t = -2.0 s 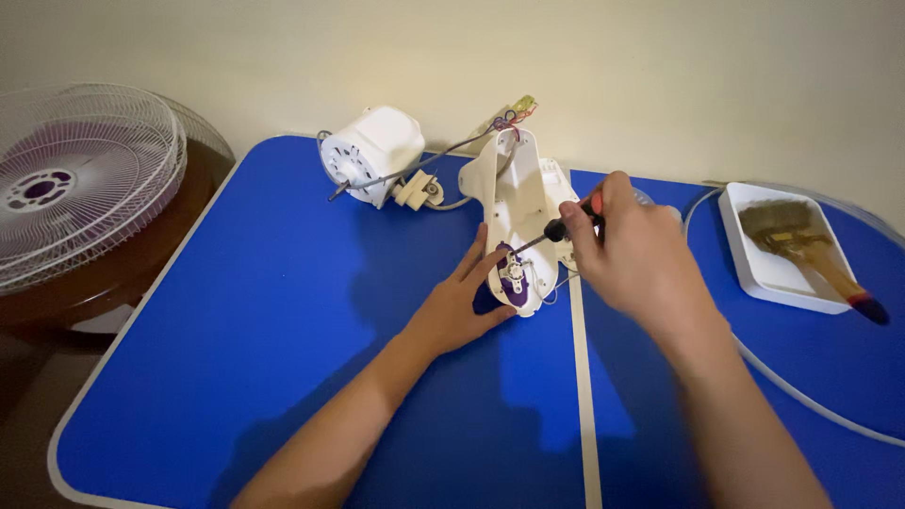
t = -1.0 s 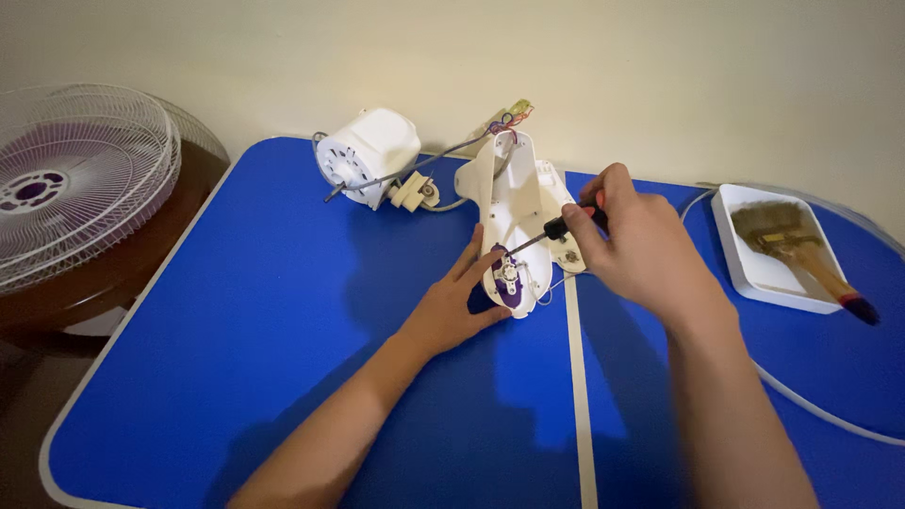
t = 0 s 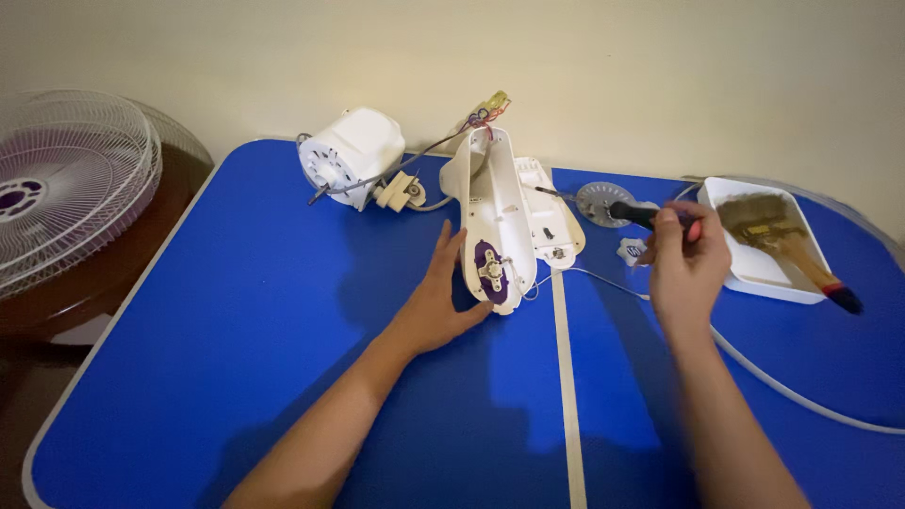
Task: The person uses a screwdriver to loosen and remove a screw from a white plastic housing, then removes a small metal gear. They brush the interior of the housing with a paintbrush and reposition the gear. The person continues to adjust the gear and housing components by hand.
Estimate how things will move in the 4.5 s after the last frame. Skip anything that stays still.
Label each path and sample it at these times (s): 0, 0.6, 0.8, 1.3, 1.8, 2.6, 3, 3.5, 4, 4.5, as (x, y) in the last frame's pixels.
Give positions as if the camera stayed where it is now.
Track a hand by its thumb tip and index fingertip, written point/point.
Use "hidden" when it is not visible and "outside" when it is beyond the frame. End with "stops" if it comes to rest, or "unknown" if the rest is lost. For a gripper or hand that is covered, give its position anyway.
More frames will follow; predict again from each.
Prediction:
black and red screwdriver: (625, 212) (569, 258) (561, 277) (551, 287) stops
left hand: (491, 304)/(460, 228) (460, 281)/(444, 222) (459, 285)/(446, 223) (461, 289)/(451, 227) (477, 296)/(474, 230) (504, 333)/(457, 229) (504, 328)/(451, 229) stops
right hand: (665, 214)/(665, 213) (584, 278)/(586, 255) (567, 300)/(565, 271) (548, 303)/(549, 273) (523, 317)/(533, 308) (527, 318)/(539, 325) (520, 340)/(530, 344) (512, 293)/(526, 281) (507, 284)/(517, 287) (501, 264)/(509, 270)

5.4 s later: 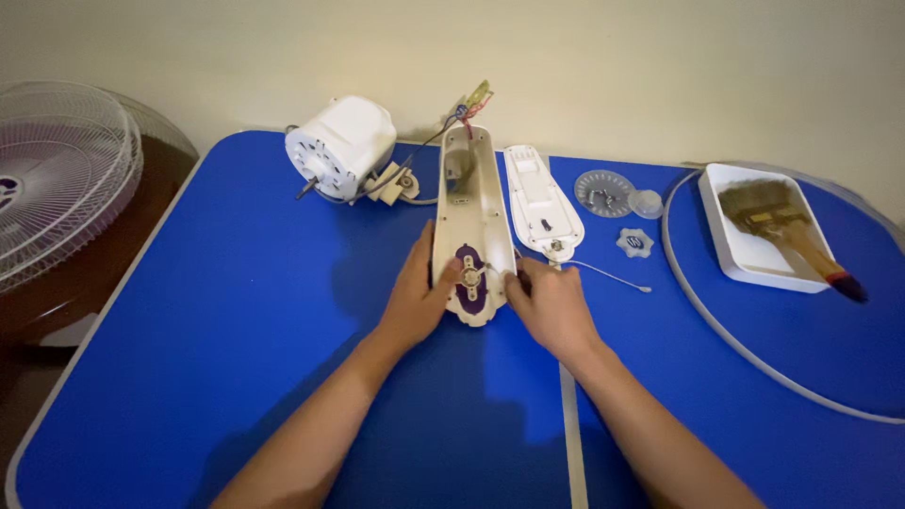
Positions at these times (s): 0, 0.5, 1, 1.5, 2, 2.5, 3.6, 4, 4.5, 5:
small metal gear: (556, 245) (556, 245) (560, 245) (554, 247) (553, 247) (588, 235) (487, 269) (480, 274) stops
left hand: (459, 261)/(432, 217) (456, 267)/(436, 221) (457, 270)/(442, 224) (461, 270)/(443, 222) (475, 277)/(433, 220) (474, 281)/(433, 221) (479, 284)/(471, 258) (474, 280)/(470, 267) stops
right hand: (508, 276)/(519, 284) (583, 243)/(584, 237) (561, 253)/(558, 245) (554, 251)/(559, 247) (554, 249)/(559, 248) (589, 237)/(591, 237) (497, 267)/(490, 269) stops

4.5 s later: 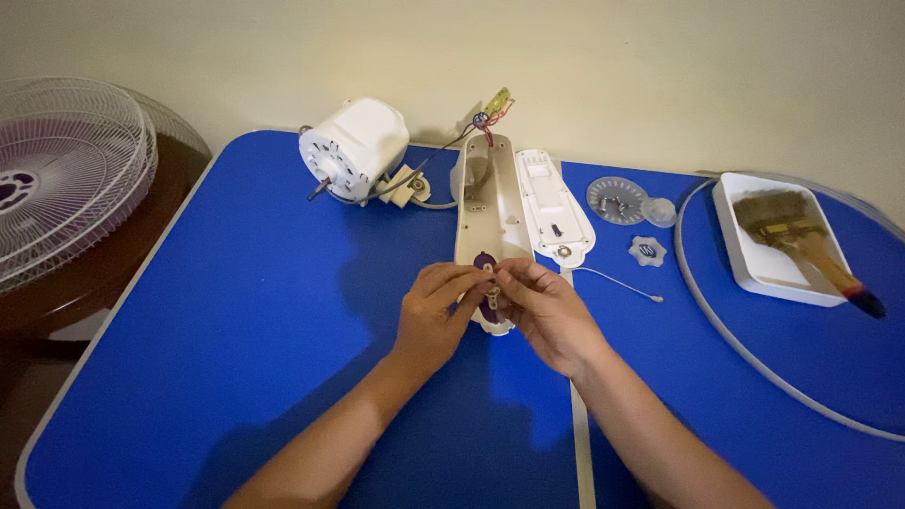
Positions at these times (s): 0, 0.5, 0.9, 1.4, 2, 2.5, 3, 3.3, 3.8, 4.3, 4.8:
left hand: (484, 288)/(485, 273) (487, 291)/(484, 275) (485, 287)/(480, 272) (480, 294)/(488, 279) (479, 301)/(485, 284) (476, 296)/(480, 282) stops
right hand: (505, 273)/(494, 271) (505, 276)/(496, 276) (504, 280)/(491, 276) (495, 288)/(492, 279) (492, 290)/(491, 278) (493, 288)/(487, 279) (491, 286)/(485, 278) (492, 283)/(486, 276) (497, 285)/(493, 275) (491, 297)/(485, 279) (502, 289)/(501, 269)

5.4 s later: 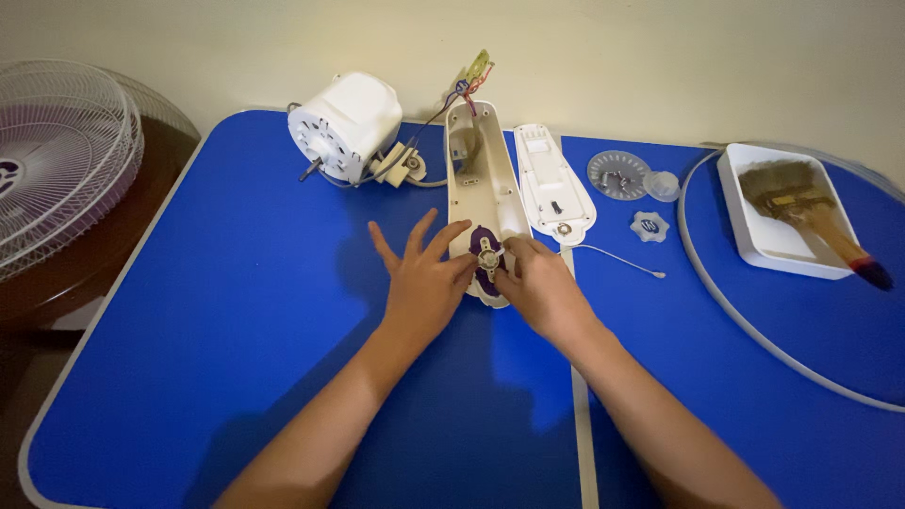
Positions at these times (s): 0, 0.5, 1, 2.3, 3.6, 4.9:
white plastic fan housing with purple insert: (484, 201) (482, 201) (478, 198) (473, 189) stops
right hand: (496, 275)/(504, 246) (503, 274)/(515, 254) (506, 271)/(504, 240) (503, 254)/(502, 231) (502, 254)/(489, 230) (508, 249)/(507, 240)

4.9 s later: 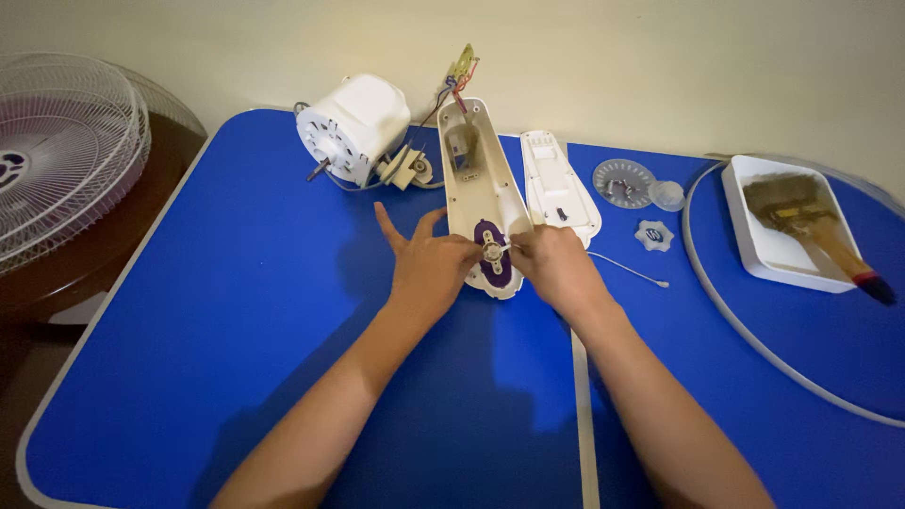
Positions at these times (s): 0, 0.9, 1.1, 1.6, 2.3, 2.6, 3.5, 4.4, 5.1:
right hand: (512, 252)/(512, 243) (510, 245)/(509, 233) (510, 243)/(509, 232) (510, 246)/(510, 234) (510, 240)/(480, 209) (511, 234)/(481, 219) (516, 240)/(495, 228) (512, 255)/(502, 239) (517, 260)/(505, 244)

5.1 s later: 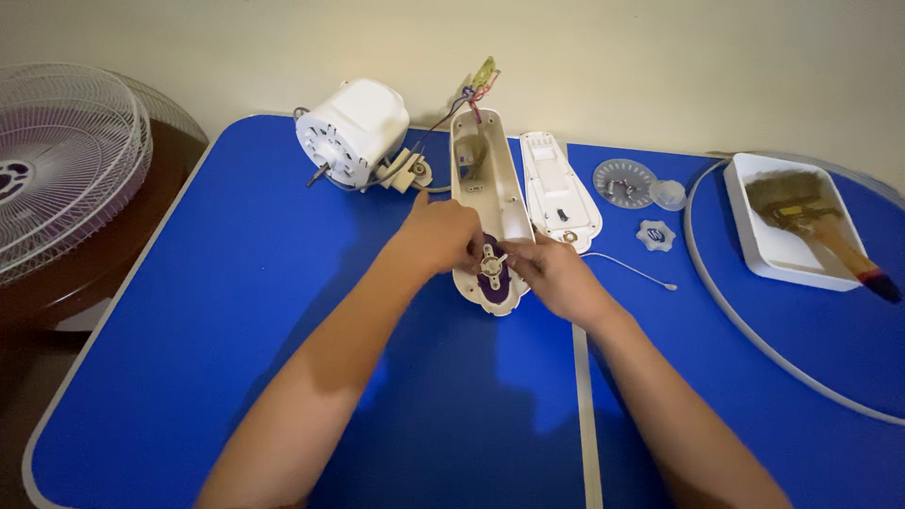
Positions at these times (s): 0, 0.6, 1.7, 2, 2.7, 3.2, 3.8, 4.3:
left hand: (469, 277)/(469, 262) (467, 272)/(467, 269) (478, 310)/(458, 277) (478, 312)/(465, 280) (477, 309)/(467, 278) (479, 300)/(466, 261) stops
right hand: (512, 263)/(501, 248) (512, 263)/(500, 247) (484, 303)/(473, 279) (485, 299)/(472, 275) stops

